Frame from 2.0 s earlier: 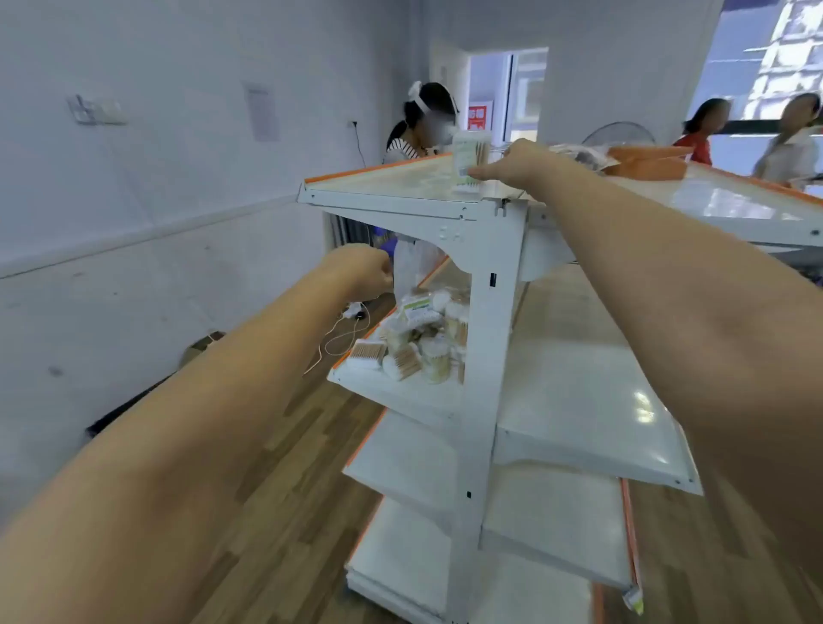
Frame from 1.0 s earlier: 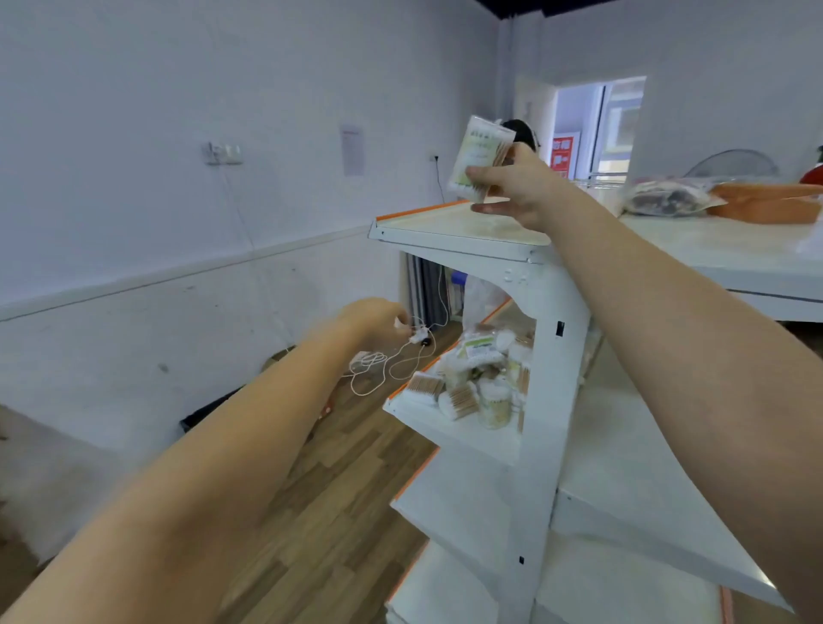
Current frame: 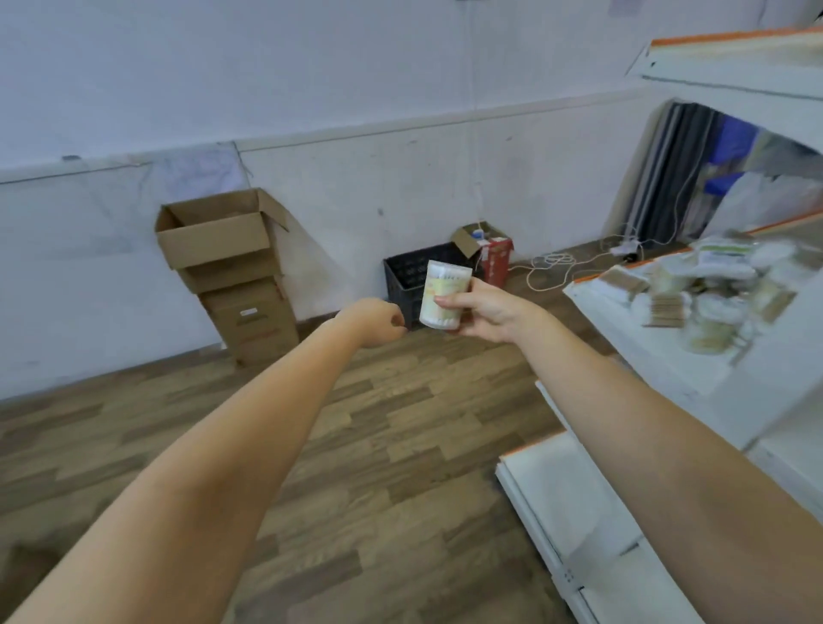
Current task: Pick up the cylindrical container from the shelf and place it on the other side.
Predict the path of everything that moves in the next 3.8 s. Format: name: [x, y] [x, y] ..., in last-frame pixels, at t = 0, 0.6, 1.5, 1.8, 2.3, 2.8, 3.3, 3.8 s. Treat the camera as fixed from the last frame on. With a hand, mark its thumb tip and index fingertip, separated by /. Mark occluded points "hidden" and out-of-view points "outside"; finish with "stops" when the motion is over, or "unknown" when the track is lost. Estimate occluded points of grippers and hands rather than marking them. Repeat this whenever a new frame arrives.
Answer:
clear cylindrical cotton swab container: [445, 295] [396, 279] [398, 236] [420, 218] [472, 208] [535, 181] [605, 185] [675, 177]
left hand: [405, 326]/[400, 323] [349, 289]/[347, 287] [368, 240]/[367, 242] [392, 217]/[392, 219] [447, 207]/[446, 210] [513, 179]/[516, 182] [578, 180]/[581, 185] [653, 171]/[651, 177]
right hand: [432, 305]/[431, 285] [381, 286]/[382, 273] [388, 239]/[394, 230] [411, 221]/[418, 214] [462, 209]/[472, 204] [527, 182]/[537, 177] [595, 182]/[609, 182] [664, 176]/[680, 173]

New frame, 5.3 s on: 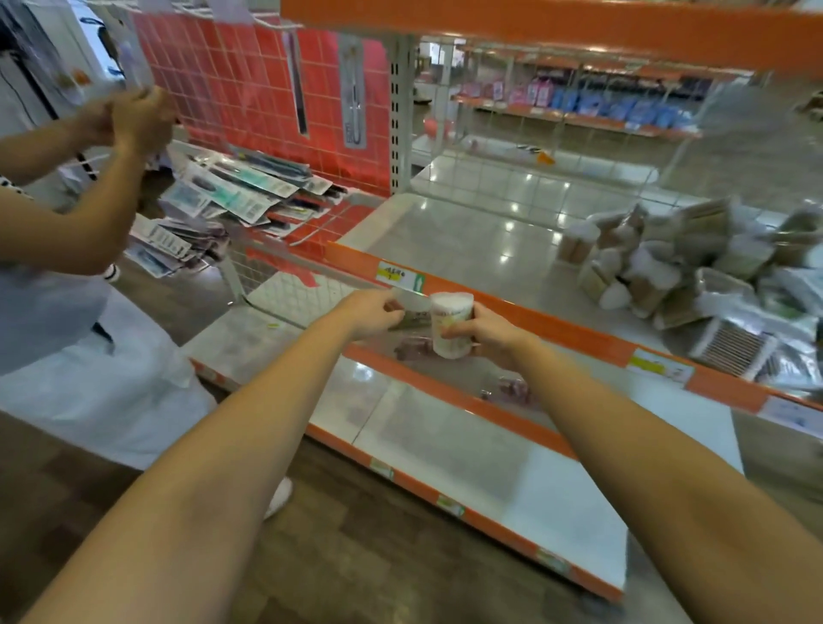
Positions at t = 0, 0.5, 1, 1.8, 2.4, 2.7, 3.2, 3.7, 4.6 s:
clear cylindrical cotton swab container: [451, 324] [488, 271] [504, 247] [434, 216] [414, 198] [410, 191] [409, 191] [410, 185] [407, 179]
left hand: [402, 311]/[400, 309] [499, 255]/[479, 236] [518, 240]/[495, 219] [441, 214]/[432, 196] [417, 198]/[412, 182] [416, 192]/[407, 178] [416, 185]/[406, 180] [408, 183]/[401, 188] [402, 187]/[408, 190]
right hand: [444, 337]/[437, 308] [474, 284]/[474, 253] [493, 272]/[497, 250] [465, 251]/[468, 244] [443, 235]/[446, 235] [428, 222]/[434, 225] [412, 206]/[426, 208] [409, 198]/[418, 199] [409, 190]/[415, 194]

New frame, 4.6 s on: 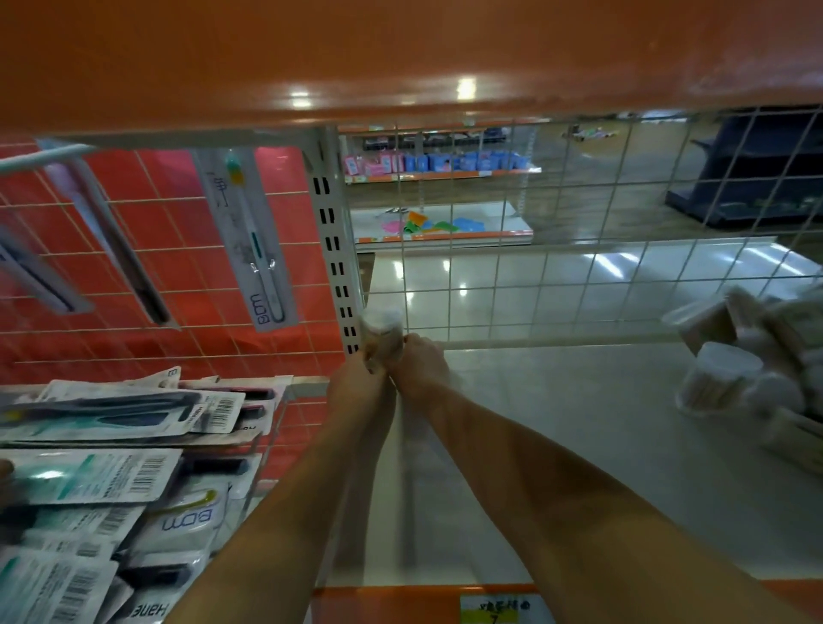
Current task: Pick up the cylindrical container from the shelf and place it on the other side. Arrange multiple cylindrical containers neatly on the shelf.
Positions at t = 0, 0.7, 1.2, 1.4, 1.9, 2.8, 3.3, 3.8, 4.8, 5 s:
clear cylindrical cotton swab container: [718, 378] [718, 378] [718, 378] [718, 378] [718, 378] [718, 378] [718, 378] [726, 370] [708, 382] [733, 385]
left hand: [379, 356]/[389, 356] [381, 359]/[387, 359] [379, 356]/[382, 361] [374, 371]/[377, 360] [437, 378]/[430, 366] [758, 348]/[750, 317] [745, 381]/[704, 335] [740, 358]/[698, 344] [758, 359]/[675, 335] [730, 379]/[724, 346]
right hand: [386, 351]/[395, 352] [375, 357]/[399, 345] [386, 354]/[409, 344] [396, 361]/[411, 351] [448, 385]/[456, 380] [817, 372]/[814, 357] [789, 392]/[783, 369] [783, 383]/[766, 357] [717, 418]/[699, 385] [754, 442]/[704, 399]

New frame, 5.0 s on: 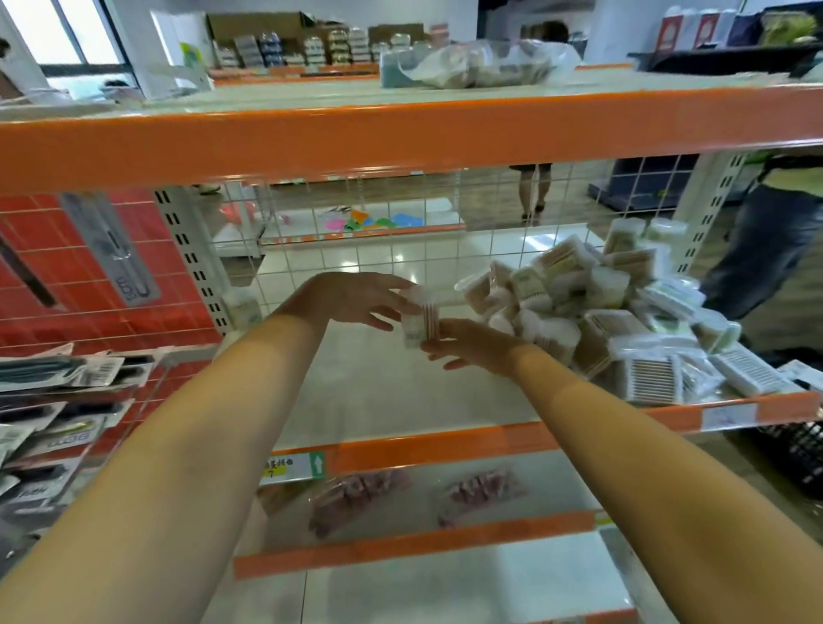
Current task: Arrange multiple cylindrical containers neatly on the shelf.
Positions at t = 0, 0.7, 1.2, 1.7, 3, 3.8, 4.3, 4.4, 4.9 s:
clear cylindrical cotton swab container: [419, 318] [393, 317] [360, 326] [298, 344] [273, 309] stops
left hand: [410, 313]/[420, 295] [409, 301]/[378, 292] [347, 336]/[325, 309] [272, 377]/[266, 359] [254, 359]/[253, 354] [260, 353]/[259, 352] [321, 341]/[319, 329] [345, 336]/[345, 323] [463, 337]/[465, 319]
right hand: [424, 350]/[419, 331] [391, 345]/[401, 329] [353, 350]/[373, 346] [300, 364]/[320, 359] [276, 321]/[296, 320] [281, 324]/[306, 313] [349, 348]/[365, 322] [373, 342]/[388, 315] [498, 342]/[506, 328]

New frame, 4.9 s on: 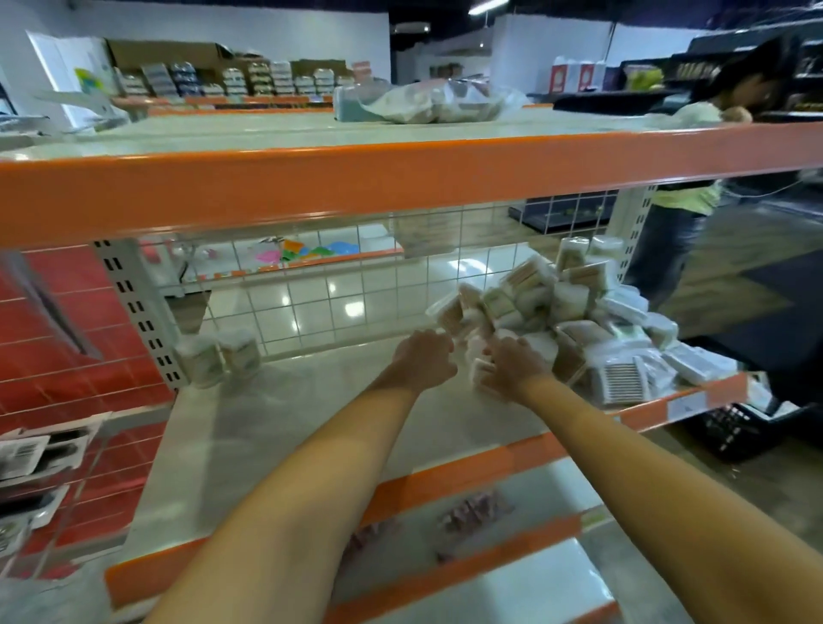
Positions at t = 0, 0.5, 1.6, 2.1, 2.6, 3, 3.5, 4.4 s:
clear cylindrical cotton swab container: [489, 377] [508, 383] [504, 381] [420, 354] [353, 402] [340, 401] [329, 396] [281, 353]
left hand: [451, 362]/[448, 344] [498, 381]/[497, 362] [490, 382]/[482, 364] [441, 368]/[416, 339] [367, 421]/[348, 376] [349, 422]/[333, 379] [334, 401]/[325, 356] [273, 403]/[272, 388]
right hand: [484, 364]/[488, 349] [514, 394]/[516, 366] [519, 400]/[519, 368] [452, 403]/[452, 372] [386, 434]/[386, 401] [362, 433]/[366, 400] [323, 420]/[339, 399] [277, 378]/[295, 363]

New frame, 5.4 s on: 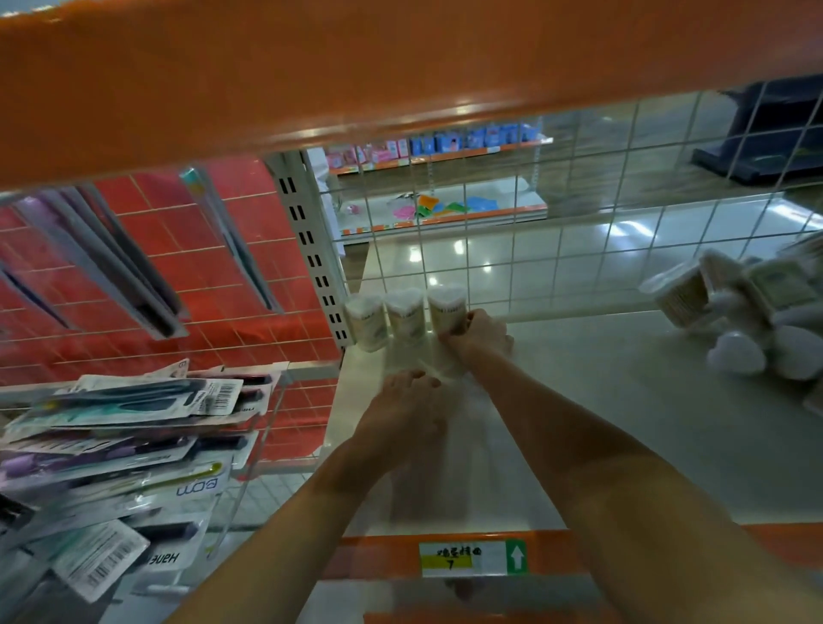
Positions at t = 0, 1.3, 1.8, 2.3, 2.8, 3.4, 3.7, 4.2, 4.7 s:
clear cylindrical cotton swab container: outside outside outside outside outside [769, 379] [715, 399] [660, 423] [647, 452]
left hand: [444, 415]/[438, 382] [799, 379]/[790, 323] outside outside outside outside outside/[776, 346] [738, 390]/[645, 366] [694, 435]/[656, 392]
right hand: [441, 329]/[467, 321] outside outside outside outside [822, 441]/[762, 405] [799, 466]/[709, 434] [712, 482]/[672, 432] [687, 501]/[654, 463]

